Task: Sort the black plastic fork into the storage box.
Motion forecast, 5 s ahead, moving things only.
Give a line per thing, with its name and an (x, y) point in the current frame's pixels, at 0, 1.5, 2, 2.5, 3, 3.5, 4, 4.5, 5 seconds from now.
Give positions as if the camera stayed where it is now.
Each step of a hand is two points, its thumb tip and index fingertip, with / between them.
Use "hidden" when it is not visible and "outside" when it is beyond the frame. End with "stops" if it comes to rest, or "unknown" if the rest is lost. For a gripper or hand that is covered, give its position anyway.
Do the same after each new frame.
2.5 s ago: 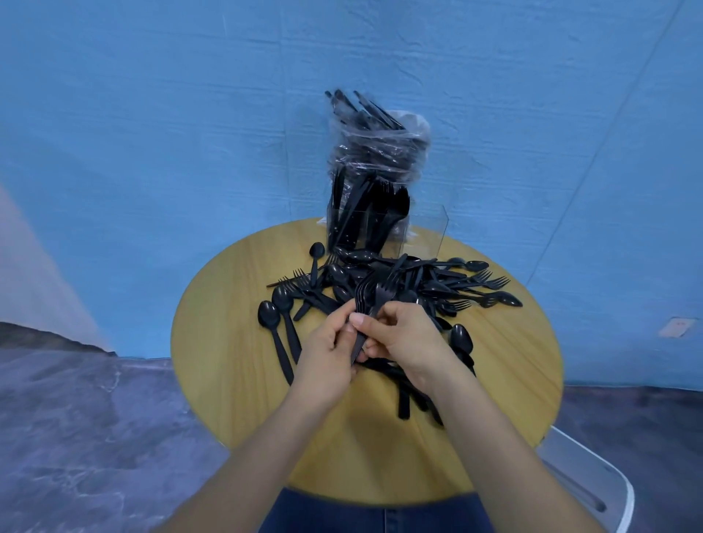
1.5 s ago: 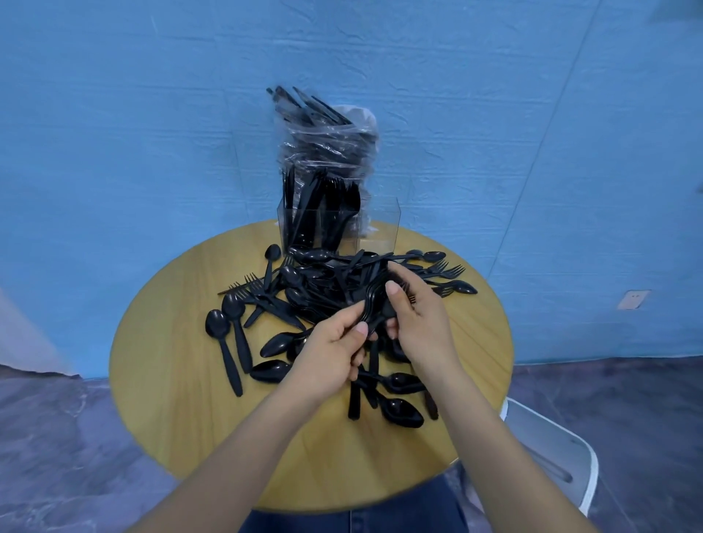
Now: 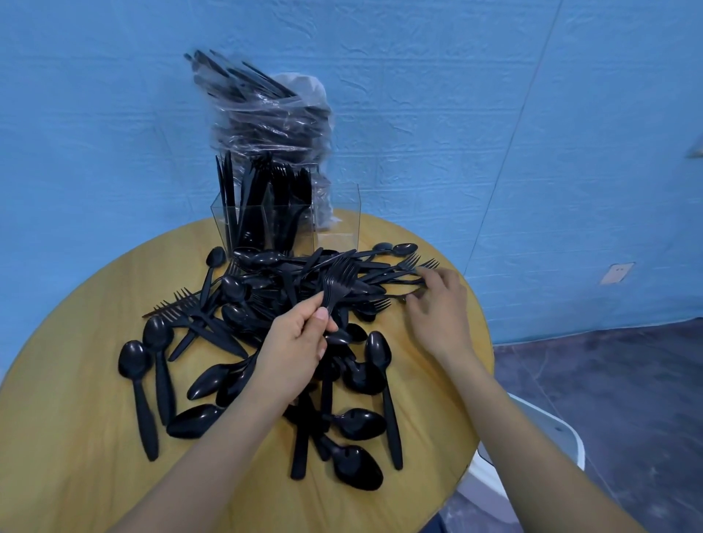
bunch of black plastic forks: (332, 297) (325, 289) (318, 249) (322, 267) (264, 258) (273, 261) (306, 265) (318, 248) (315, 186)
black plastic fork: hidden (395, 259) (383, 194) (340, 196) (322, 255) (305, 271) hidden hidden hidden
black plastic fork: hidden (375, 284) (352, 272) (317, 289) hidden hidden hidden hidden hidden
left hand: (321, 307)/(324, 281) (310, 304)/(312, 278) (307, 260)/(311, 226) (311, 275)/(330, 249) (252, 280)/(267, 267) (257, 272)/(278, 262) (298, 270)/(318, 250) (312, 260)/(330, 251) (263, 220)/(267, 189)
right hand: (412, 294)/(414, 270) (393, 281)/(407, 292) (384, 227)/(397, 239) (336, 228)/(348, 237) (361, 275)/(327, 281) (315, 294)/(330, 284) (297, 255)/(318, 228) (324, 208)/(319, 215) (343, 151)/(337, 151)

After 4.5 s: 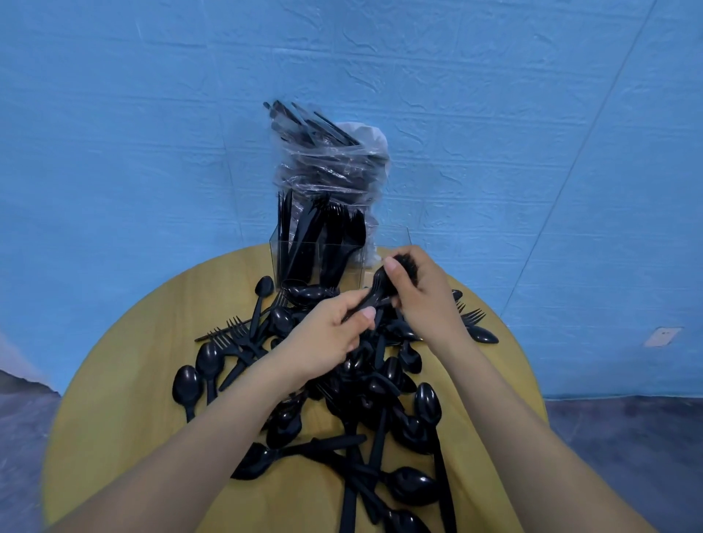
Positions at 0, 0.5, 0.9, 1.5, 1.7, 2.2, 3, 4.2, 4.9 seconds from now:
bunch of black plastic forks: (376, 295) (372, 230) (353, 215) (345, 239) stops
bunch of black plastic forks: hidden hidden hidden hidden hidden (440, 320) (453, 310) (333, 341) (253, 357)
pile of black plastic cutlery: (351, 379) (351, 379) (351, 379) (351, 379) (351, 379) (351, 379) (351, 379) (360, 374) (339, 369)
left hand: (372, 307)/(389, 299) (318, 258)/(324, 229) (311, 266)/(327, 234) (329, 274)/(335, 236) (372, 288)/(381, 262) (440, 325)/(429, 308) (440, 311)/(431, 324) (321, 353)/(331, 322) (237, 380)/(246, 352)
right hand: (387, 257)/(382, 264) (403, 201)/(398, 200) (374, 184)/(368, 187) (405, 245)/(401, 230) (463, 294)/(462, 284) (472, 320)/(468, 314) (478, 307)/(476, 304) (385, 379)/(388, 353) (406, 379)/(390, 364)

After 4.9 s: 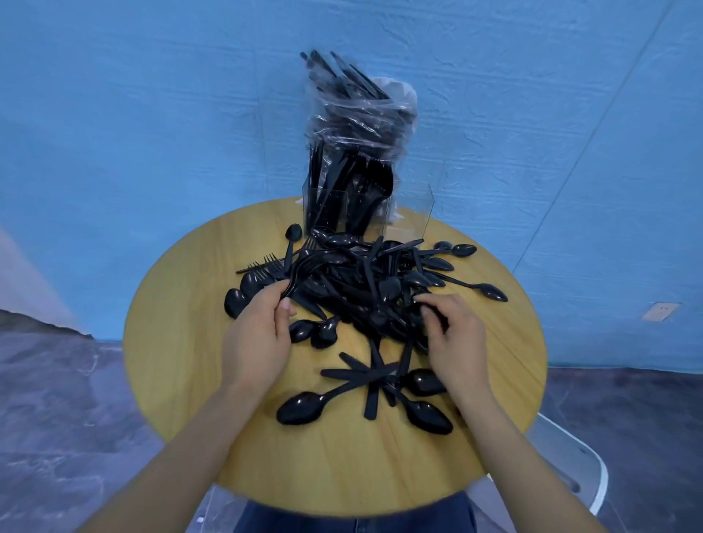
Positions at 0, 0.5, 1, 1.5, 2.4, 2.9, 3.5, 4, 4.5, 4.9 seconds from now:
bunch of black plastic forks: (294, 280) (292, 276) (228, 265) (229, 266) (228, 265) (228, 262) (227, 263) (245, 265) (257, 262) (225, 245)
black plastic fork: hidden hidden (281, 282) (283, 275) (251, 261) (246, 255) (230, 262) hidden hidden hidden
pile of black plastic cutlery: (368, 297) (359, 291) (369, 285) (354, 288) stops
left hand: (282, 297)/(287, 277) (279, 295)/(283, 275) (221, 279)/(230, 266) (220, 281)/(231, 269) (223, 278)/(230, 263) (226, 279)/(237, 259) (221, 278)/(235, 257) (231, 280)/(248, 257) (249, 276)/(268, 261) (219, 255)/(237, 255)
right hand: (427, 307)/(413, 295) (374, 303)/(369, 281) (326, 282)/(318, 277) (303, 281)/(292, 269) (242, 278)/(241, 275) (239, 266)/(243, 275) (234, 275)/(228, 266) (261, 233)/(254, 244) (263, 233)/(262, 243) (275, 256)/(276, 243)

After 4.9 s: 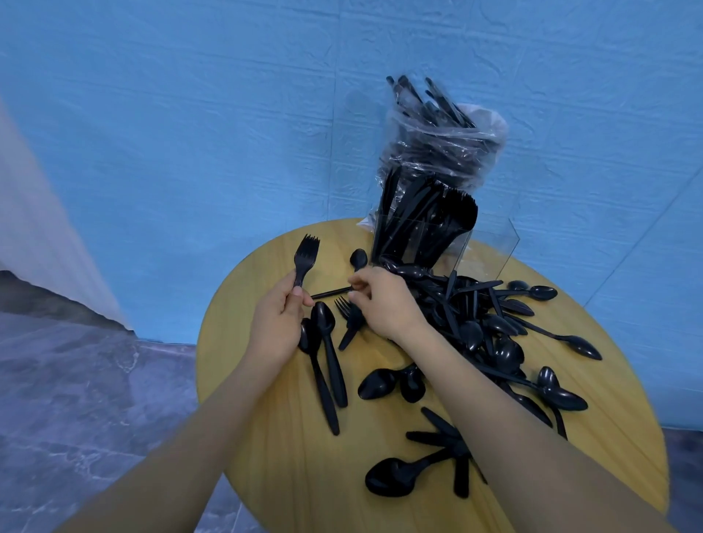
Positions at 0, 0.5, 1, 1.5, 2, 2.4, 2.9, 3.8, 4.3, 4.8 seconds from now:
bunch of black plastic forks: (301, 273) (306, 275) (310, 277) (312, 276) (313, 277) (317, 279) (334, 270) (403, 287) (435, 296) (443, 304)
black plastic fork: (358, 319) (381, 345) (388, 298) (378, 293) (368, 288) (349, 289) (368, 283) (453, 339) (455, 355) (436, 339)
left hand: (294, 283)/(312, 284) (300, 287)/(313, 271) (302, 288)/(316, 274) (304, 288)/(319, 275) (306, 288)/(314, 264) (309, 289)/(323, 269) (322, 284)/(340, 255) (392, 304)/(407, 269) (426, 315)/(450, 295) (437, 313)/(465, 310)
right hand: (349, 288)/(348, 273) (337, 294)/(335, 292) (402, 239)/(395, 240) (361, 289)/(367, 273) (393, 253)/(378, 255) (381, 254)/(372, 243) (401, 244)/(405, 243) (472, 251)/(462, 243) (464, 267)/(484, 273) (459, 261)/(485, 248)

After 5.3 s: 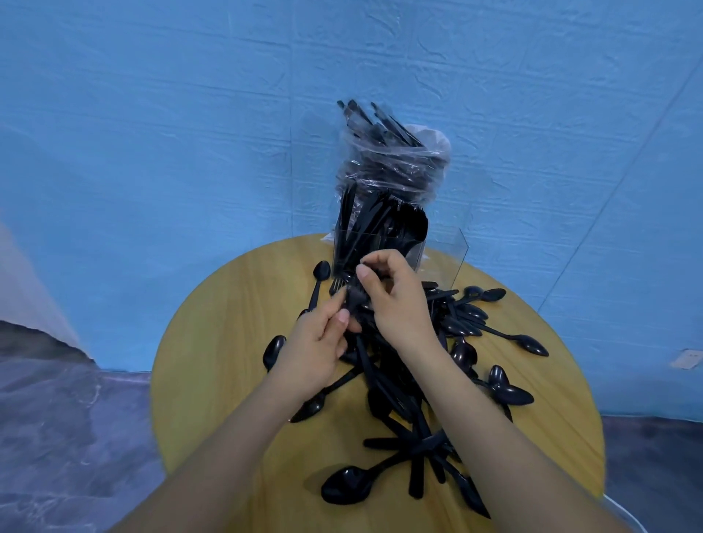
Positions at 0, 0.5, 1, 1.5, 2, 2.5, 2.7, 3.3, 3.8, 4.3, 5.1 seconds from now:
bunch of black plastic forks: (354, 299) (267, 289) (276, 291) (277, 292) (278, 292) (279, 292) (278, 291) (278, 289) (276, 291) (301, 281) (366, 299)
black plastic fork: hidden (328, 307) (328, 307) (328, 307) (330, 306) (332, 305) (331, 299) (319, 303) (324, 279) (315, 299) (438, 273)
black plastic spoon: (274, 354) (274, 354) (274, 354) (274, 354) (274, 354) (274, 354) (248, 388) (239, 392) (245, 396) stops
left hand: (342, 308)/(353, 279) (263, 293)/(269, 269) (269, 301)/(270, 274) (271, 300)/(271, 274) (271, 301)/(272, 274) (272, 300)/(273, 272) (272, 299)/(272, 270) (272, 300)/(272, 271) (269, 298)/(269, 273) (294, 288)/(305, 259) (359, 310)/(356, 271)
right hand: (361, 263)/(359, 263) (340, 300)/(338, 288) (340, 294)/(348, 297) (344, 283)/(347, 285) (335, 274)/(338, 275) (324, 287)/(331, 285) (322, 299)/(330, 292) (310, 303)/(318, 298) (349, 244)/(352, 251) (337, 250)/(348, 260) (425, 258)/(434, 281)

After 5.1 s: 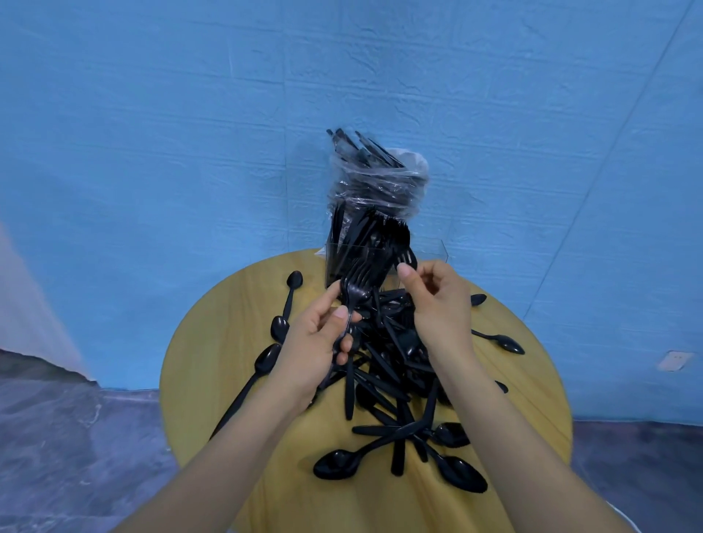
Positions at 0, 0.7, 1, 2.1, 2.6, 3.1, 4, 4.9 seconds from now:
bunch of black plastic forks: (351, 301) (364, 295) (356, 287) (391, 271) (409, 222) (392, 228) (392, 241) (392, 241)
black plastic fork: (411, 275) (365, 322) (351, 307) hidden hidden hidden hidden hidden
pile of black plastic cutlery: (398, 357) (398, 357) (398, 357) (398, 357) (398, 357) (398, 357) (400, 358) (381, 358)
left hand: (345, 310)/(343, 277) (367, 304)/(353, 272) (353, 296)/(373, 279) (384, 267)/(395, 257) (367, 265)/(378, 237) (363, 266)/(379, 239) (378, 334)/(381, 305) (371, 307)/(357, 277)
right hand: (400, 262)/(409, 282) (376, 291)/(367, 299) (363, 323)/(344, 292) (392, 246)/(393, 244) (424, 195)/(426, 197) (395, 200)/(396, 205) (427, 310)/(427, 300) (386, 301)/(389, 285)

